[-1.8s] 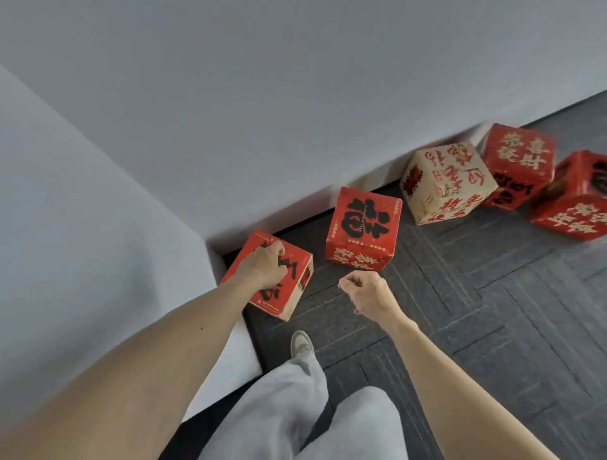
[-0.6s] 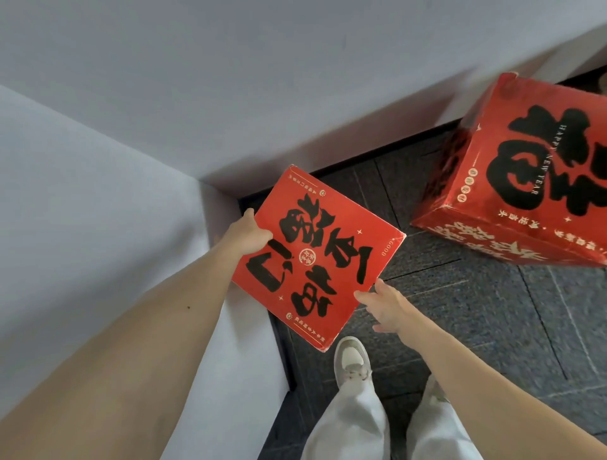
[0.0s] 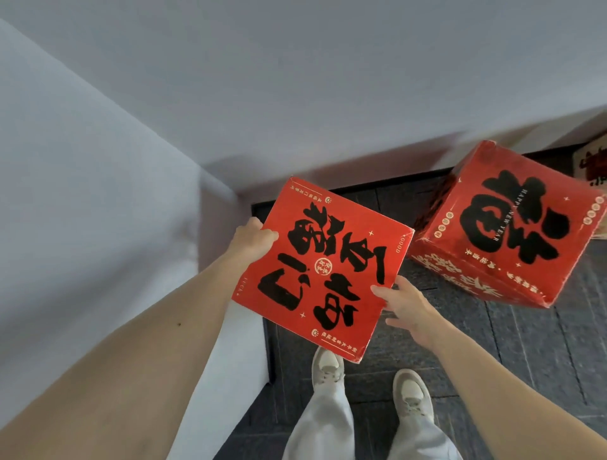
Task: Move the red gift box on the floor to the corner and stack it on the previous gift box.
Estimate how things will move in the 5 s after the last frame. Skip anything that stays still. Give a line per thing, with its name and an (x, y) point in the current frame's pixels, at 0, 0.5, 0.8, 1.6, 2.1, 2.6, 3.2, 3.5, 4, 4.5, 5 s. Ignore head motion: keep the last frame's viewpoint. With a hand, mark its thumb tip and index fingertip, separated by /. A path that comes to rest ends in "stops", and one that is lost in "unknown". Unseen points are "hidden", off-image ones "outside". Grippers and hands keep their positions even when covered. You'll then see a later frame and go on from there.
red-topped gift box with beige sides: (323, 268) (418, 219) hidden hidden hidden hidden hidden hidden hidden hidden hidden
left hand: (275, 232)/(266, 234) (254, 204)/(230, 211) unknown
right hand: (372, 285)/(378, 280) (587, 177)/(587, 149) unknown

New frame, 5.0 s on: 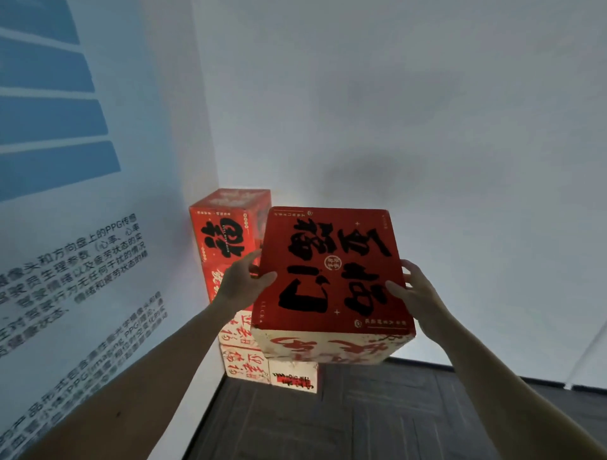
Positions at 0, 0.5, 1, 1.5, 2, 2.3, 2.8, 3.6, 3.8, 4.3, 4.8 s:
red-topped gift box with beige sides: (332, 283) (295, 221) (288, 213) (283, 212) (284, 212) (282, 211) (283, 215) hidden hidden hidden hidden
left hand: (275, 271)/(264, 247) (277, 219)/(270, 202) (271, 221)/(270, 201) (265, 218)/(263, 204) (267, 216)/(265, 204) (269, 212)/(265, 204) (295, 200)/(291, 198) outside unknown
right hand: (386, 280)/(393, 261) (332, 216)/(331, 212) (318, 210)/(322, 209) (306, 206)/(310, 204) (307, 206)/(313, 202) (308, 204)/(314, 206) (334, 209)/(341, 207) outside unknown

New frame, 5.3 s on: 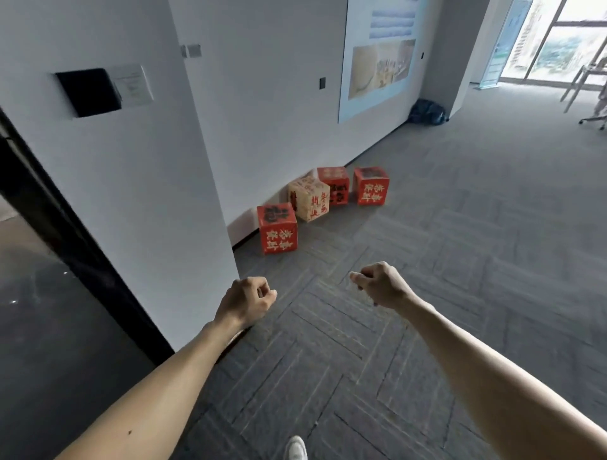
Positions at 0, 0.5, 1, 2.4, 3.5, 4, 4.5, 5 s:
red gift box with large black 福 character: (278, 228) (278, 228) (278, 228) (277, 228) (267, 196) (240, 170) (276, 177) (372, 209)
left hand: (274, 291)/(266, 303) (284, 183)/(278, 189) (281, 157)/(279, 160) (266, 208)/(261, 209) (255, 171)/(251, 173) (242, 136)/(236, 141) (311, 133)/(305, 144) (453, 147)/(470, 160)
right hand: (352, 273)/(365, 293) (323, 178)/(330, 187) (310, 152)/(314, 156) (291, 204)/(294, 206) (282, 168)/(284, 169) (261, 136)/(262, 140) (294, 132)/(289, 140) (369, 139)/(362, 142)

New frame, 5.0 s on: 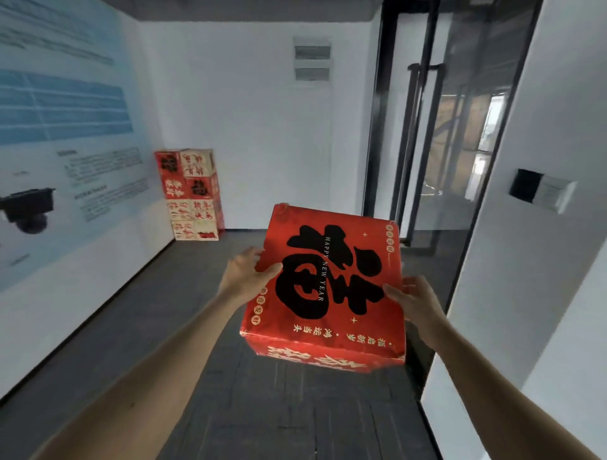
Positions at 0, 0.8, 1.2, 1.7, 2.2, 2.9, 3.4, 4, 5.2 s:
red gift box with large black 福 character: (327, 286) (205, 199) (221, 178) (228, 167) (218, 162) (224, 158) (227, 165) (230, 186) (230, 212)
left hand: (283, 264)/(267, 251) (176, 188)/(165, 184) (202, 172)/(195, 170) (213, 162)/(208, 162) (206, 158)/(201, 157) (215, 155)/(210, 157) (219, 167)/(215, 167) (223, 190)/(222, 191) (224, 223)/(227, 219)
right hand: (381, 286)/(388, 287) (232, 196)/(235, 200) (239, 176)/(246, 181) (244, 164)/(249, 165) (232, 160)/(236, 160) (235, 159)/(239, 159) (237, 168)/(241, 168) (239, 191)/(243, 193) (240, 219)/(240, 219)

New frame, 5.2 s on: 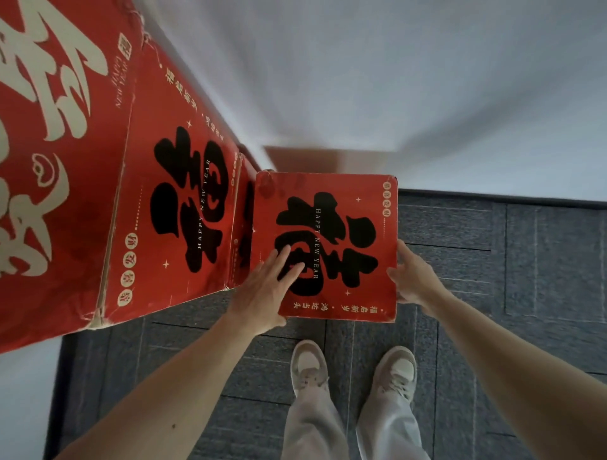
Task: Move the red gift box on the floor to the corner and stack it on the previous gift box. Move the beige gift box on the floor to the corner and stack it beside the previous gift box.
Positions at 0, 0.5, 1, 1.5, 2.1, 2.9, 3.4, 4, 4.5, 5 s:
red gift box with large black 福 character: (324, 245) (307, 223) (311, 241) (311, 241) hidden hidden hidden hidden hidden hidden
left hand: (287, 318)/(300, 257) (254, 284)/(285, 239) (287, 282)/(290, 238) unknown
right hand: (390, 267)/(379, 241) (377, 251)/(362, 227) (379, 246)/(377, 231) unknown

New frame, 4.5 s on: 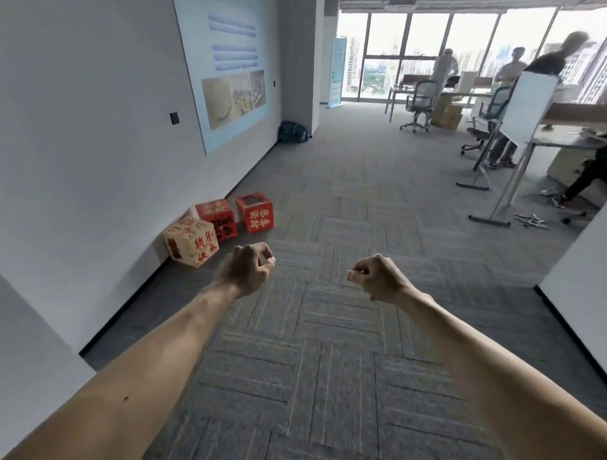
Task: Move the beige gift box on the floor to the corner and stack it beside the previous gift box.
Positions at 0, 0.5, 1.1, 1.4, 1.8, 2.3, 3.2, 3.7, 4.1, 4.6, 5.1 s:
beige gift box with red calligraphy: (191, 241) (191, 241) (191, 241) (191, 241) (191, 241) (191, 241) (192, 239) (192, 229) (182, 214) (140, 209) (147, 225)
left hand: (272, 260)/(270, 264) (215, 179)/(212, 178) (199, 152)/(198, 154) (190, 150)/(188, 151) (163, 160)/(162, 161) (172, 207)/(170, 208) (179, 231)/(175, 237) (176, 220)/(170, 226) (165, 202)/(159, 208) (129, 189)/(122, 198) (147, 192)/(146, 202)
right hand: (348, 274)/(354, 286) (271, 184)/(276, 192) (237, 153)/(241, 159) (225, 149)/(227, 153) (195, 156)/(196, 159) (197, 195)/(197, 197) (198, 222)/(203, 222) (197, 212)/(202, 211) (189, 195)/(193, 195) (149, 186)/(151, 189) (141, 193)/(137, 196)

